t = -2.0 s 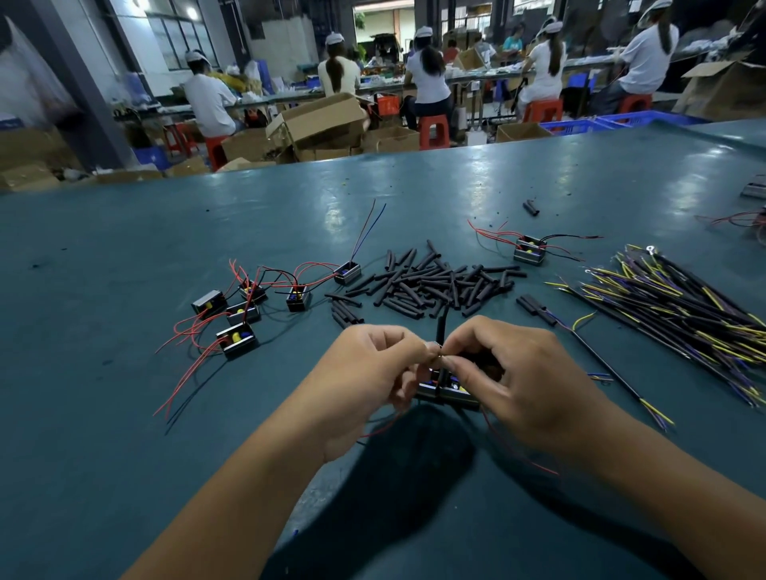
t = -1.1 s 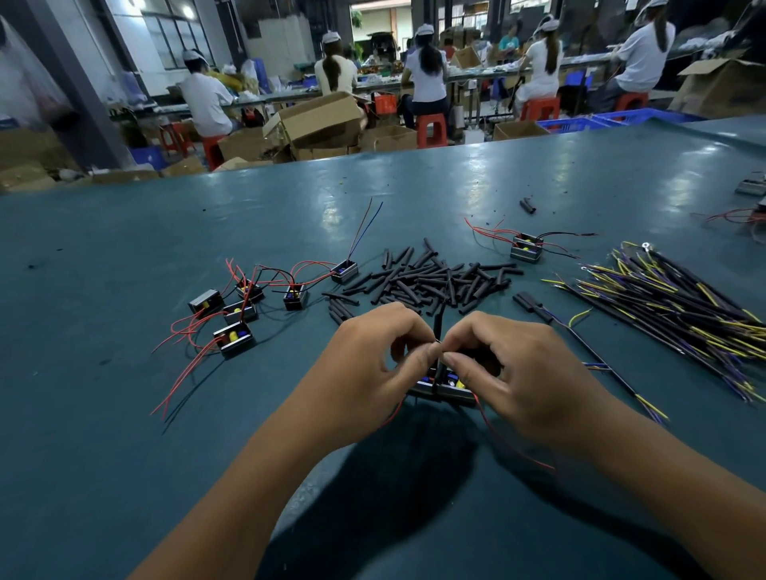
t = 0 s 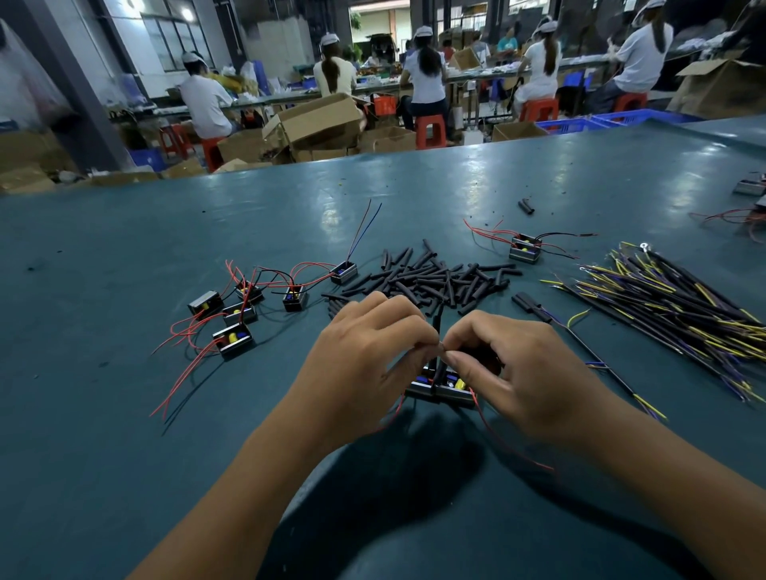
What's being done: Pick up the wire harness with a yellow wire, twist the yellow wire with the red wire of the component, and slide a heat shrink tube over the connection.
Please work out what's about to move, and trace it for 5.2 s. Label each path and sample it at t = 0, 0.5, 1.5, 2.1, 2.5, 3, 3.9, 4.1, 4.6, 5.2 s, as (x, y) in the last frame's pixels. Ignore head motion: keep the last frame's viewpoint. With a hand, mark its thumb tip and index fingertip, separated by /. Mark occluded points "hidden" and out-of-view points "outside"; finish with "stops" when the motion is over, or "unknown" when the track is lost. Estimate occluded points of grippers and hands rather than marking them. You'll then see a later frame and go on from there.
black wire harness with yellow and purple wires: (485, 356) (483, 359) (484, 361) (491, 351) (496, 349) (509, 374) (503, 371) (484, 362) (468, 344) hidden
black heat shrink tube: (437, 324) (437, 328) (438, 330) (439, 332) (438, 332) (437, 333) (435, 364) hidden hidden hidden
left hand: (431, 338)/(427, 345) (429, 348)/(422, 366) (433, 348)/(432, 364) (424, 330)/(421, 355) (435, 351)/(428, 351) (440, 364)/(441, 363) (453, 335)/(455, 335) (457, 341)/(464, 339) (450, 341)/(458, 342) (449, 340)/(456, 345)
right hand: (446, 355)/(445, 353) (443, 359)/(444, 356) (443, 361)/(442, 357) (450, 351)/(447, 354) (456, 345)/(447, 333) (458, 345)/(455, 353) (465, 345)/(467, 354) (463, 338)/(465, 346) (475, 346)/(465, 341) (456, 336)/(458, 338)

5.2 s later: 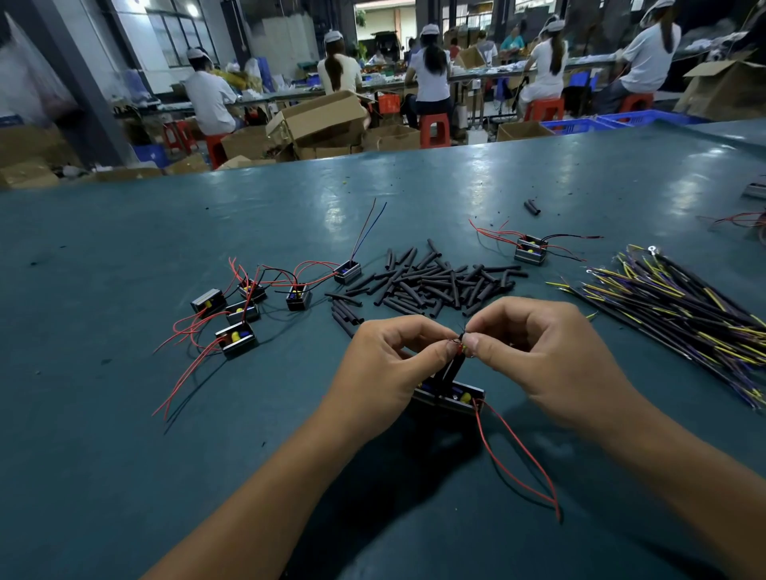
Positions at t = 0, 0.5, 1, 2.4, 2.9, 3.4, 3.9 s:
black wire harness with yellow and purple wires: hidden hidden hidden (505, 351) (493, 357) (485, 361) (491, 356)
black heat shrink tube: (452, 370) (454, 369) (457, 372) (453, 374) (451, 382) stops
left hand: (456, 344)/(462, 349) (458, 344)/(466, 348) (461, 350)/(467, 352) (439, 331)/(442, 321) (454, 338)/(438, 349) (442, 351)/(425, 376) (432, 353)/(443, 332)
right hand: (463, 340)/(465, 342) (466, 336)/(467, 341) (466, 340)/(472, 348) (460, 343)/(468, 351) (458, 355)/(450, 357) (448, 361)/(453, 363) (457, 353)/(457, 355)

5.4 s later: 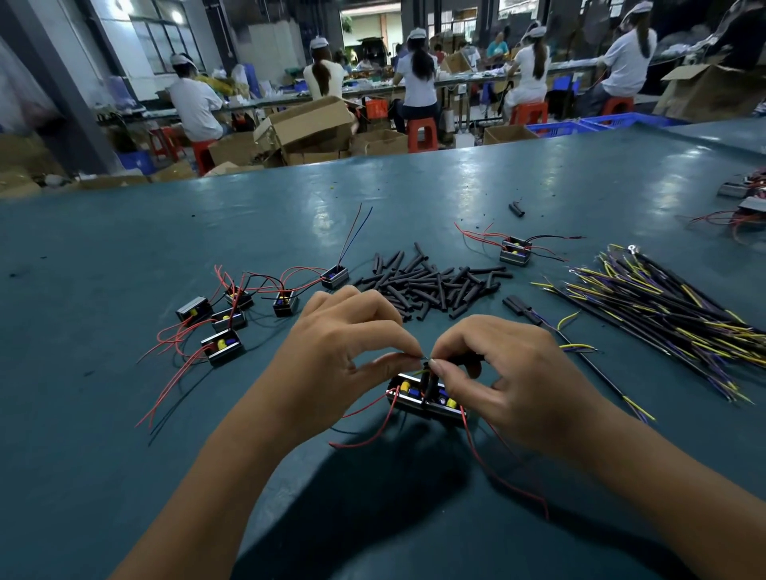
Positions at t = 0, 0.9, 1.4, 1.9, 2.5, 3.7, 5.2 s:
black wire harness with yellow and purple wires: (469, 360) (467, 363) (467, 363) (466, 366) (464, 365) (465, 362) (490, 335)
black heat shrink tube: (431, 385) (431, 387) (431, 389) (430, 389) (428, 390) (432, 387) (442, 357)
black heat shrink tube: (425, 378) (425, 381) (424, 384) (423, 384) (421, 385) (425, 382) (438, 349)
left hand: (424, 359)/(418, 353) (419, 359)/(415, 374) (417, 366)/(418, 352) (417, 366)/(419, 357) (420, 358)/(416, 365) (426, 359)/(420, 360) (460, 371)/(431, 373)
right hand: (435, 360)/(440, 363) (434, 364)/(436, 367) (435, 363)/(438, 366) (434, 365)/(437, 368) (434, 362)/(438, 365) (437, 355)/(444, 361) (462, 332)/(456, 322)

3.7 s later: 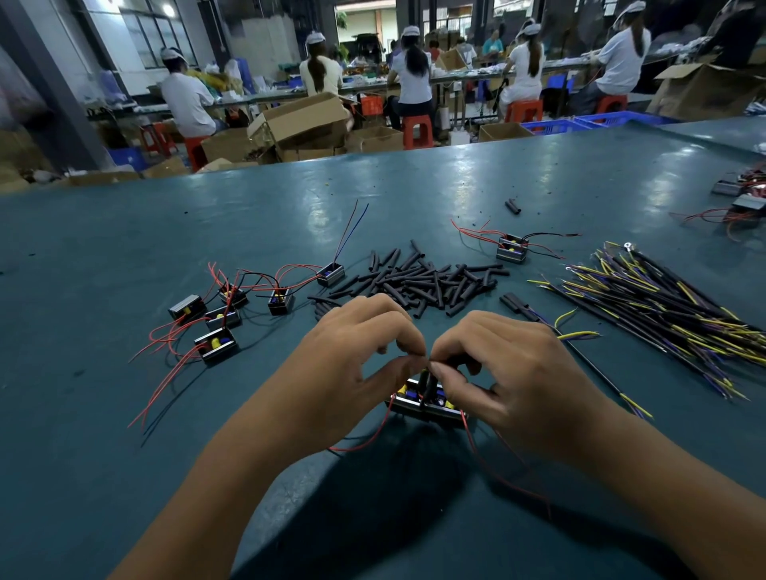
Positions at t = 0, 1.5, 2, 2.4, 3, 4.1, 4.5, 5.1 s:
black electronic component with red wires: (427, 401) (434, 399) (416, 404) (417, 403) (415, 407) (414, 411) (415, 404) (408, 413)
black wire harness with yellow and purple wires: (464, 361) (489, 334) (496, 338) (488, 338) (482, 344) (483, 355) (480, 347) (480, 353)
black heat shrink tube: (431, 386) (441, 356) (425, 362) (431, 359) (436, 360) stops
black heat shrink tube: (424, 381) (436, 347) stops
left hand: (424, 358)/(419, 359) (458, 370)/(429, 372) (433, 362)/(427, 367) (433, 367)/(428, 365) (431, 367)/(428, 363) (431, 367)/(426, 366) (441, 365)/(432, 365) (438, 370)/(429, 362)
right hand: (436, 354)/(443, 360) (461, 331)/(454, 321) (460, 339)/(452, 330) (458, 353)/(458, 340) (452, 352)/(451, 348) (456, 354)/(450, 354) stops

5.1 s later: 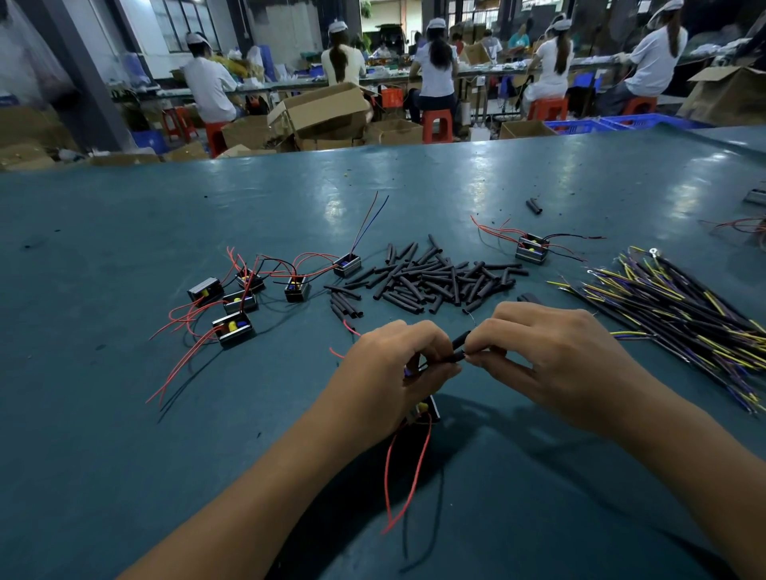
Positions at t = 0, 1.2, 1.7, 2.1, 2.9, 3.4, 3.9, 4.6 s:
black electronic component with red wires: (423, 405) (421, 402) (435, 408) (434, 406) (429, 412) (427, 413) (430, 419) (434, 415)
black wire harness with yellow and purple wires: (499, 350) (504, 347) (515, 346) (513, 342) (506, 347) (510, 345) (507, 344) (505, 336)
black heat shrink tube: (460, 341) (460, 342) (476, 341) (468, 339) (465, 344) (466, 340) (459, 337) (452, 332)
left hand: (455, 365)/(445, 356) (454, 357)/(455, 352) (463, 357)/(464, 352) (457, 355)/(462, 352) (465, 367)/(459, 361) (458, 361)/(458, 357) (458, 363)/(457, 352) (458, 362)/(450, 350)
right hand: (473, 350)/(471, 351) (471, 357)/(468, 351) (486, 361)/(485, 321) (477, 353)/(478, 346) (479, 358)/(478, 356) (481, 356)/(480, 338) (476, 350)/(484, 342) (482, 338)/(475, 340)

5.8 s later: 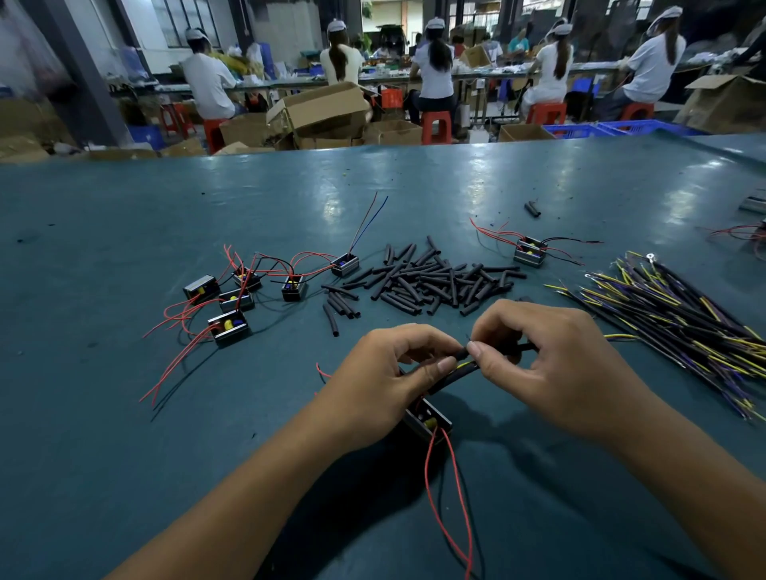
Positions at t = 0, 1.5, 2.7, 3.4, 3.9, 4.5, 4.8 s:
black wire harness with yellow and purple wires: (518, 348) (517, 358) (507, 354) (508, 359) (500, 359) (499, 361) (503, 355)
black heat shrink tube: (458, 355) (442, 356) (440, 354) (443, 357) (444, 356) (452, 360) (454, 356)
left hand: (449, 361)/(460, 355) (448, 366)/(441, 360) (442, 363)/(437, 362) (440, 360)/(437, 367) (438, 359)/(437, 365) (448, 365)/(448, 366) (451, 363)/(452, 362)
right hand: (472, 349)/(478, 351) (469, 359)/(473, 340) (468, 356)/(469, 349) (471, 356)/(472, 351) (467, 353)/(465, 356) (469, 354)/(465, 360) (471, 355)/(472, 358)

